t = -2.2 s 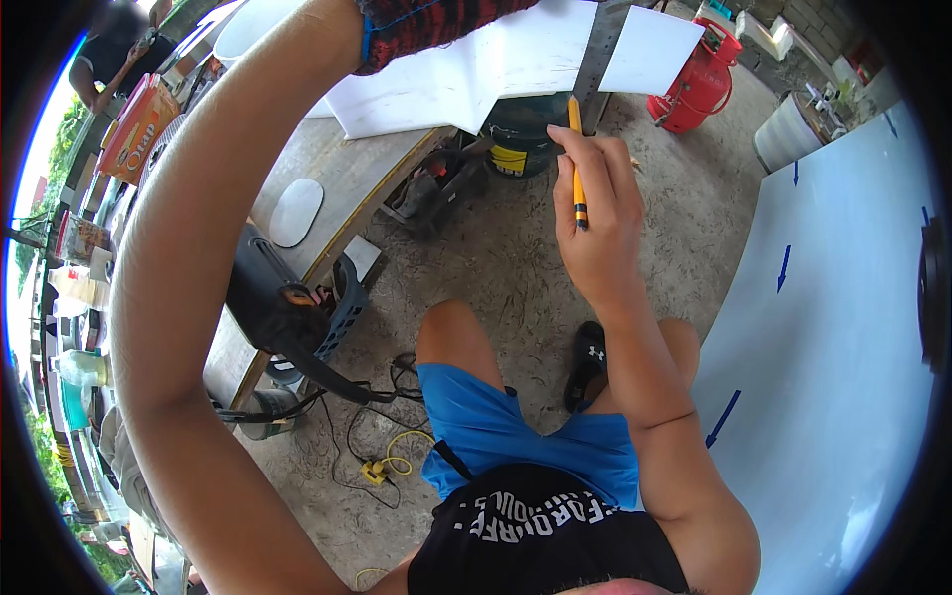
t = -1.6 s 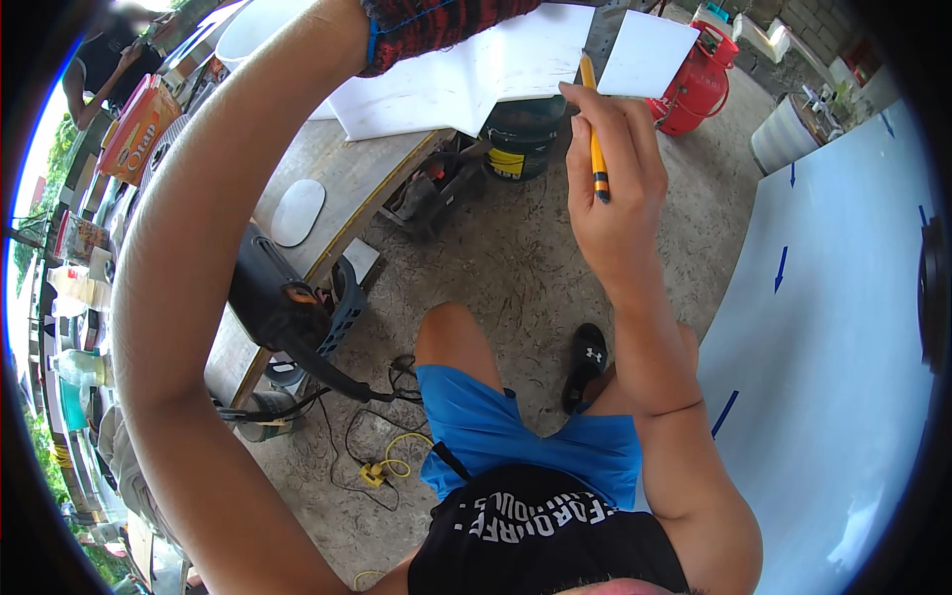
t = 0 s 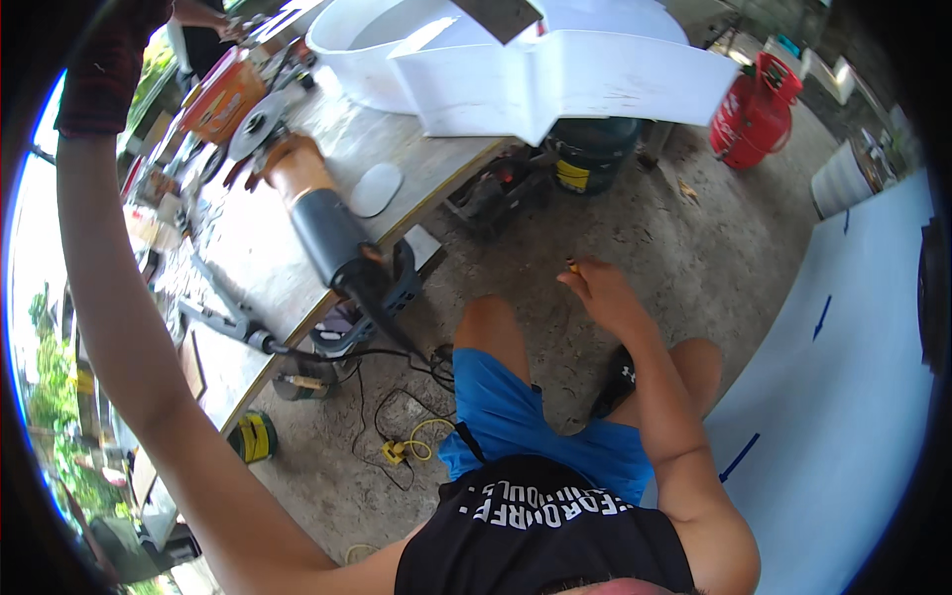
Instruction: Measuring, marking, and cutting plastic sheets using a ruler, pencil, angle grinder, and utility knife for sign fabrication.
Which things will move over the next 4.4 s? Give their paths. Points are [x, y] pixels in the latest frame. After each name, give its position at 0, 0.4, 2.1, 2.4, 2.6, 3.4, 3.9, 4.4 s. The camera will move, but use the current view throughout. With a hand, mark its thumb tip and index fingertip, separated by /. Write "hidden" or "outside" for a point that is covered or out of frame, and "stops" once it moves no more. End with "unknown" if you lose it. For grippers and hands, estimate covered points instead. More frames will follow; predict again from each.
yellow pencil: [573, 268] [552, 261] hidden hidden hidden hidden hidden hidden
black power cord with plug: [409, 347] [409, 347] [409, 347] [505, 327] [501, 329] [473, 344] [361, 363] [305, 381]
right hand: [558, 277]/[574, 277] [541, 269]/[533, 258] [404, 99]/[398, 79] unknown

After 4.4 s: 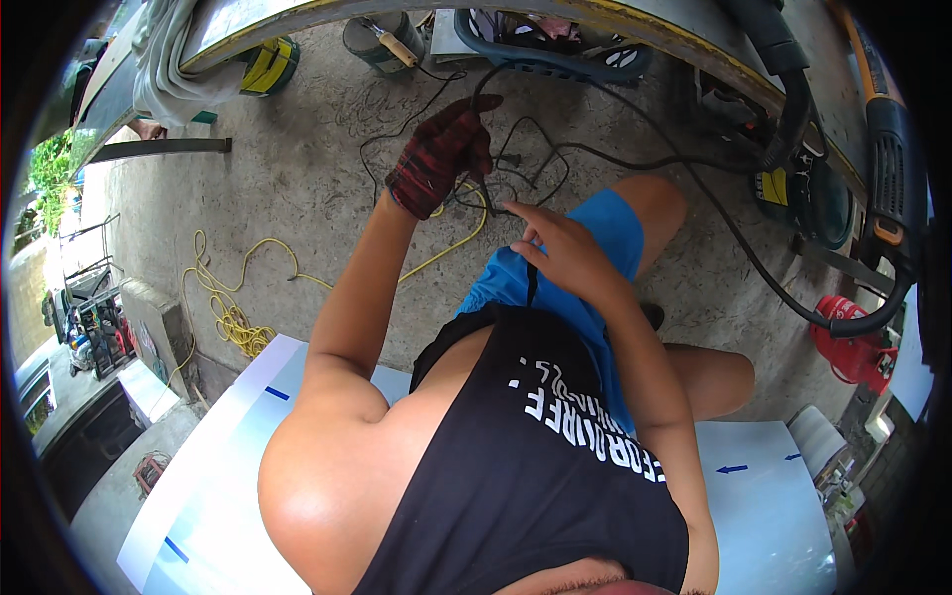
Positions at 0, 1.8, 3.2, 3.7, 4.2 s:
black power cord with plug: [595, 86] [679, 195] [553, 219] [560, 176] [559, 156]
left hand: [468, 110]/[492, 101] [523, 191]/[536, 177] [477, 171]/[486, 171] [490, 177]/[504, 201] [499, 197]/[497, 184]
right hand: [521, 243]/[517, 212] [607, 243]/[592, 229] [548, 197]/[542, 182] [568, 231]/[551, 217] [562, 273]/[541, 265]

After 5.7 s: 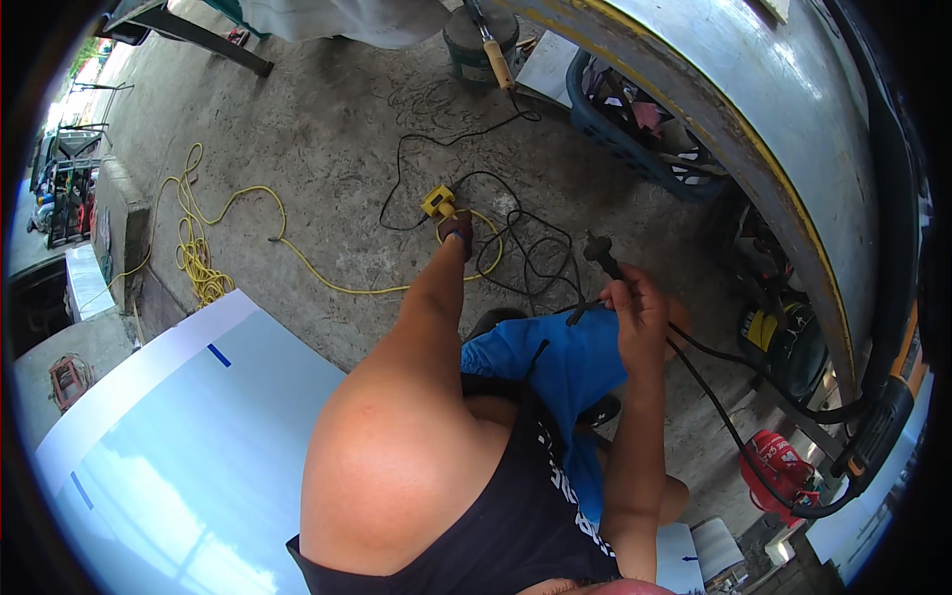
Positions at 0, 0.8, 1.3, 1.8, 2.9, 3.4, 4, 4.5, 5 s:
black power cord with plug: [654, 320] [642, 317] [635, 311] [651, 323] [654, 326] [702, 395] stops
yellow extension socket: [439, 202] [471, 207] [508, 236] [500, 225] [523, 237] [454, 205] [424, 176] [437, 193] [456, 216]
left hand: [463, 211]/[453, 220] [467, 251]/[478, 239] [480, 247]/[511, 252] [488, 238]/[493, 215] [522, 247]/[527, 214] [454, 197]/[454, 205] [425, 181]/[424, 180] [477, 194]/[469, 176] [778, 478]/[782, 394]
right hand: [613, 282]/[609, 267] [580, 218]/[584, 209] [548, 275]/[558, 259] [575, 275]/[587, 249] [574, 269]/[577, 251] [693, 255]/[660, 216] [696, 275]/[666, 229] [575, 391]/[592, 311] [824, 483]/[834, 463]

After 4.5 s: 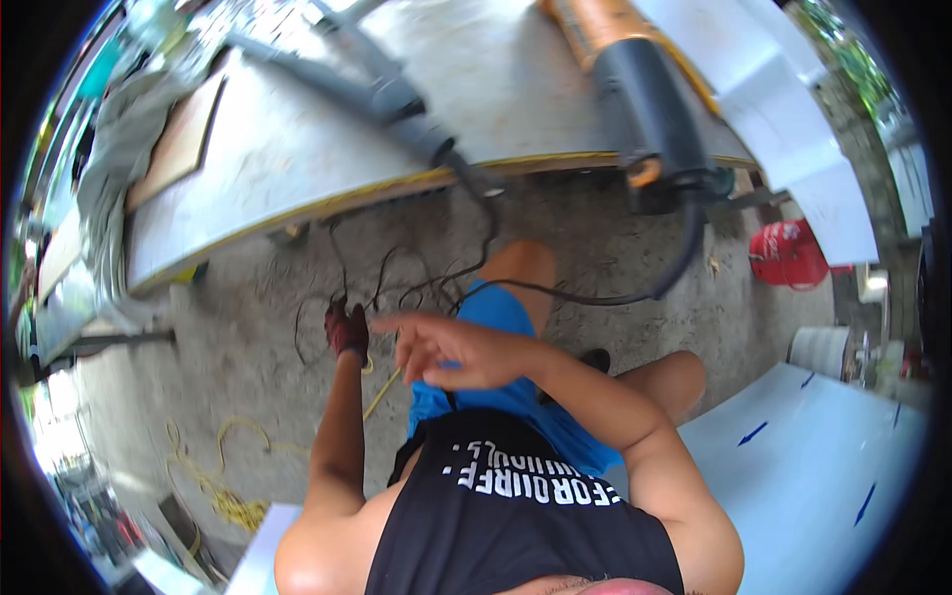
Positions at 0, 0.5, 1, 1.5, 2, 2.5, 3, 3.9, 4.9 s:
orange and black angle grinder: [628, 67] [628, 67] [652, 62] [621, 110] [795, 376] [794, 435] [764, 390] [740, 407] [807, 336]
black power cord with plug: [580, 299] [580, 299] hidden hidden hidden hidden hidden [559, 316] [611, 350]
white plastic sign form: [759, 97] [759, 97] [759, 97] [759, 97] [759, 97] [759, 97] [759, 97] [759, 97] [738, 58]
left hand: [360, 304]/[347, 296] [575, 295]/[579, 228] [664, 135]/[698, 176] [634, 269]/[652, 260] [671, 437]/[700, 393] [699, 445]/[750, 406] [693, 384]/[723, 364] [676, 416]/[692, 393] [842, 163]/[832, 145]
right hand: [432, 377]/[389, 321] [742, 230]/[736, 204] [765, 151]/[768, 115] [648, 114]/[639, 97] [837, 398]/[814, 287] [810, 433]/[814, 409] [774, 382]/[775, 370] [760, 401]/[753, 394] [817, 307]/[815, 295]

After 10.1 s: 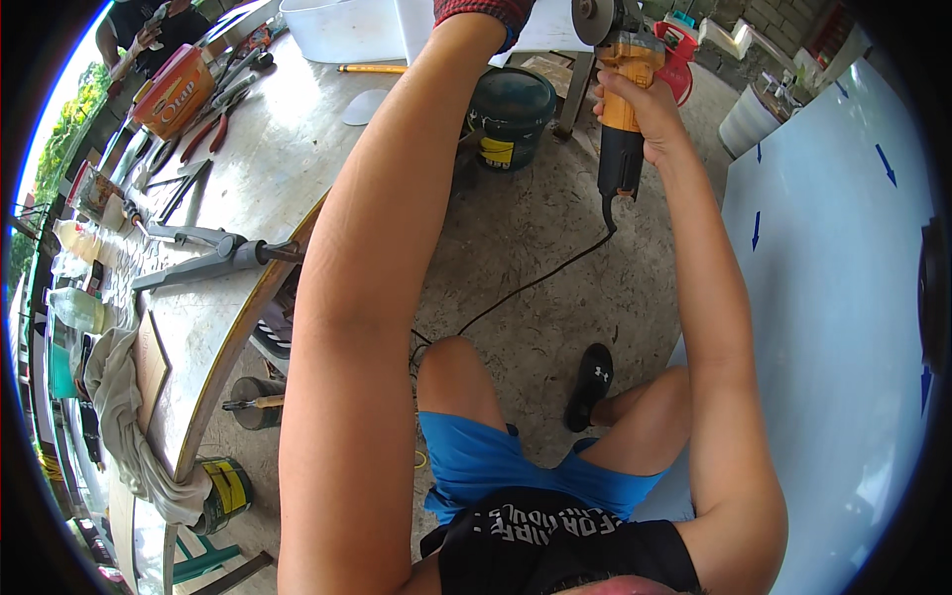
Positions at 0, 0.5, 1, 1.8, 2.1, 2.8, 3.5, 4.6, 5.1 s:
orange and black angle grinder: [625, 107] [623, 111] [622, 114] [621, 119] [621, 121] [615, 125] stops

